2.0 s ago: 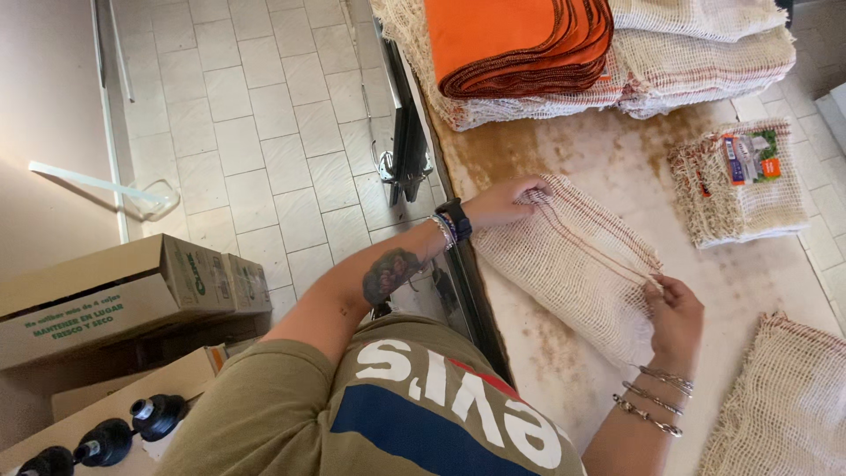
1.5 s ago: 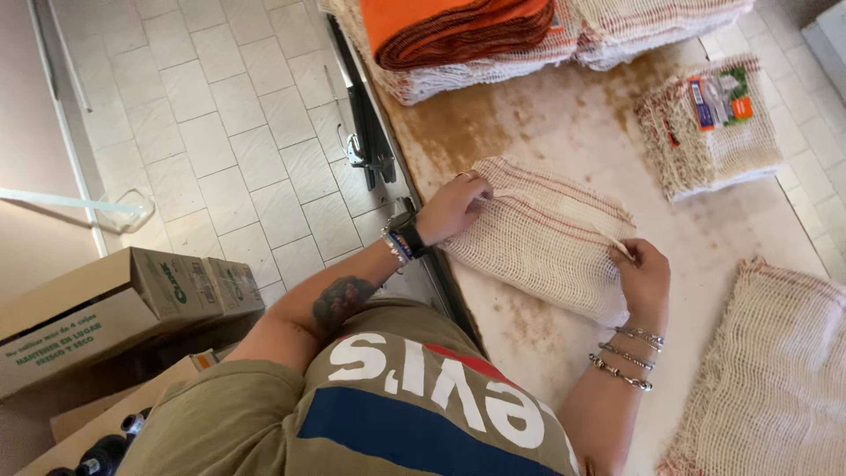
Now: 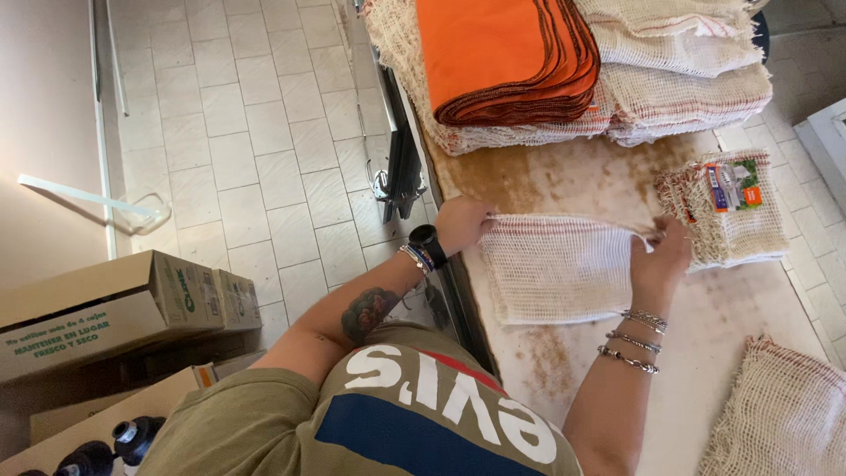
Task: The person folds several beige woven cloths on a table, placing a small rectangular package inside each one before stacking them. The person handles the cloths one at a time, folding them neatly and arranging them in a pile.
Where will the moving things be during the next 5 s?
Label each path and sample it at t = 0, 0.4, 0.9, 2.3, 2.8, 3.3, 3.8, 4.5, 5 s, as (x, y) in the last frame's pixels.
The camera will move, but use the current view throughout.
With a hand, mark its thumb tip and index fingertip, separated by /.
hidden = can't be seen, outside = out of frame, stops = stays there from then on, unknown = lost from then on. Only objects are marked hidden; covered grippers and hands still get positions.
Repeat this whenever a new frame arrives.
beige woven cloth with red stripes and label: (555, 268) (557, 243) (556, 253) (553, 300) (571, 292) stops
left hand: (495, 222)/(490, 216) (480, 230)/(478, 206) (504, 245)/(496, 249) (523, 231)/(533, 211) (521, 224)/(523, 213) (517, 212)/(529, 201) (519, 201)/(524, 198) (520, 207)/(528, 202) (517, 226)/(527, 196)
right hand: (637, 239)/(656, 221) (503, 315)/(519, 292) (543, 337)/(545, 339) (561, 245)/(561, 236) (529, 231)/(537, 224) (522, 228)/(532, 218) (526, 228)/(535, 209) (522, 228)/(528, 214) (516, 231)/(519, 208)

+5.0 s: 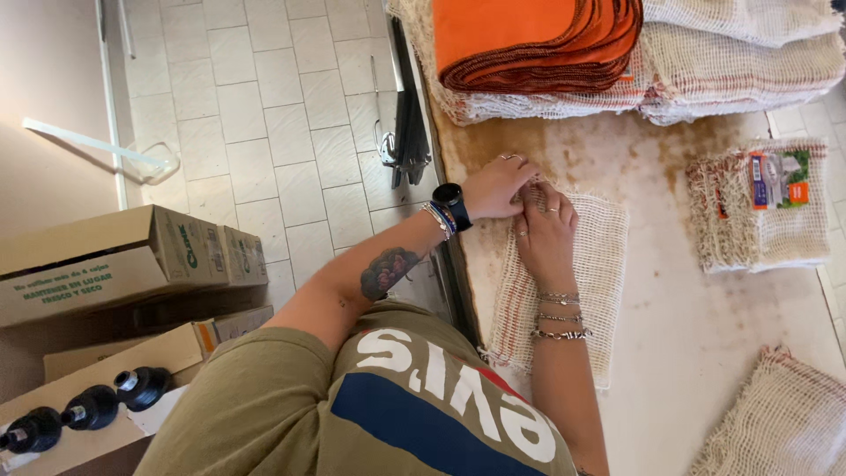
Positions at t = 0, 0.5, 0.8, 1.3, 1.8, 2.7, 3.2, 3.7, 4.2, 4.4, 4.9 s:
beige woven cloth with red stripes and label: (563, 284) (563, 285) (563, 286) (552, 285) (553, 275) (556, 219) (561, 218) (569, 217) (566, 215) (560, 221) (533, 264)
left hand: (520, 208)/(534, 176) (522, 199)/(532, 180) (520, 190)/(532, 181) (524, 197)/(530, 187) (523, 183)/(526, 181) (512, 186)/(515, 186) (528, 178)/(526, 167) (531, 184)/(539, 159) (498, 221)/(506, 210) (481, 252)/(491, 235) (490, 248)/(497, 224)
right hand: (516, 215)/(523, 190) (516, 218)/(532, 187) (516, 216)/(523, 190) (573, 243)/(576, 218) (585, 389)/(587, 364) (604, 217)/(615, 201) (602, 231)/(612, 204) (522, 254)/(523, 232) (528, 275)/(544, 254) (507, 257)/(513, 240) (598, 250)/(635, 233)

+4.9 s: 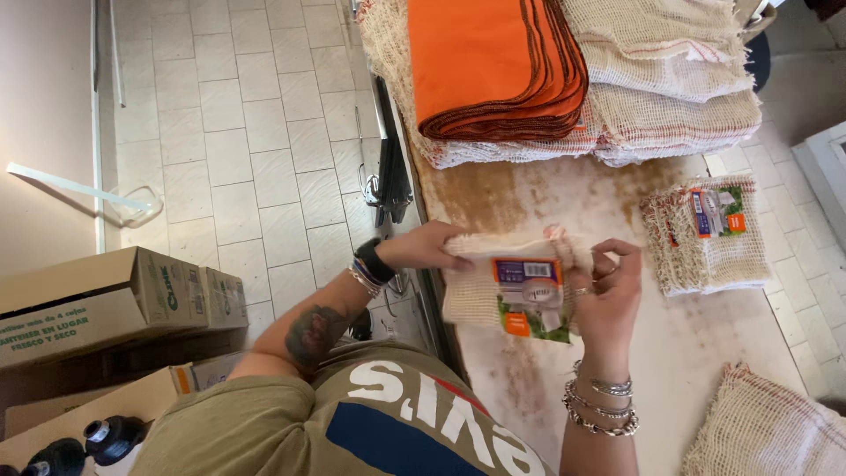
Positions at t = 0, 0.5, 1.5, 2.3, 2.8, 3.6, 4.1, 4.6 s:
beige woven cloth with red stripes and label: (513, 282) (525, 274) (571, 316) (731, 236) (724, 222) stops
beige woven cloth with red stripes and label: (773, 428) (773, 428) (773, 428) (773, 428) outside (653, 413) (587, 418) outside
left hand: (472, 270)/(478, 248) (489, 257)/(499, 233) (550, 279)/(563, 260) (703, 194)/(738, 185) (529, 255)/(530, 258) (464, 308)/(469, 305) (470, 297)/(476, 281) (444, 349)/(422, 321)
right hand: (570, 267)/(600, 250) (575, 296)/(575, 260) (582, 354)/(611, 341) (718, 275)/(761, 280) (701, 475)/outside (613, 378)/(617, 387) (621, 327)/(628, 334) (669, 388)/(656, 343)

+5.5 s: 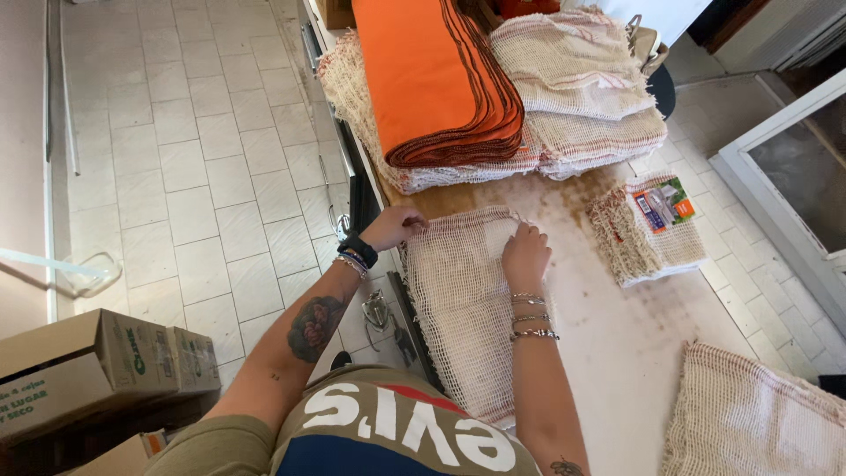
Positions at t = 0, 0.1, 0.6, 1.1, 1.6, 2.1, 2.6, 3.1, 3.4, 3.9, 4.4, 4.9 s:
beige woven cloth with red stripes and label: (465, 311) (469, 309) (470, 299) (471, 301) (470, 299) (467, 296) (483, 302) (478, 318) (483, 314) (493, 321) (488, 288) (479, 289)
left hand: (422, 229)/(428, 224) (423, 227)/(429, 222) (423, 213)/(423, 215) (401, 221)/(396, 214) (395, 213)/(396, 214) (397, 212)/(390, 217) (427, 239)/(431, 226) (466, 415)/(472, 408) (477, 377)/(481, 372) (451, 315)/(460, 323) (436, 241)/(419, 213) (437, 273)/(457, 234)
right hand: (513, 239)/(519, 236) (508, 233)/(516, 224) (491, 224)/(511, 207) (482, 224)/(514, 205) (482, 225)/(521, 204) (479, 228)/(527, 198) (545, 275)/(559, 263) (571, 384)/(576, 388) (556, 392)/(551, 387) (591, 406)/(589, 396) (553, 272)/(558, 269) (540, 259)/(541, 251)

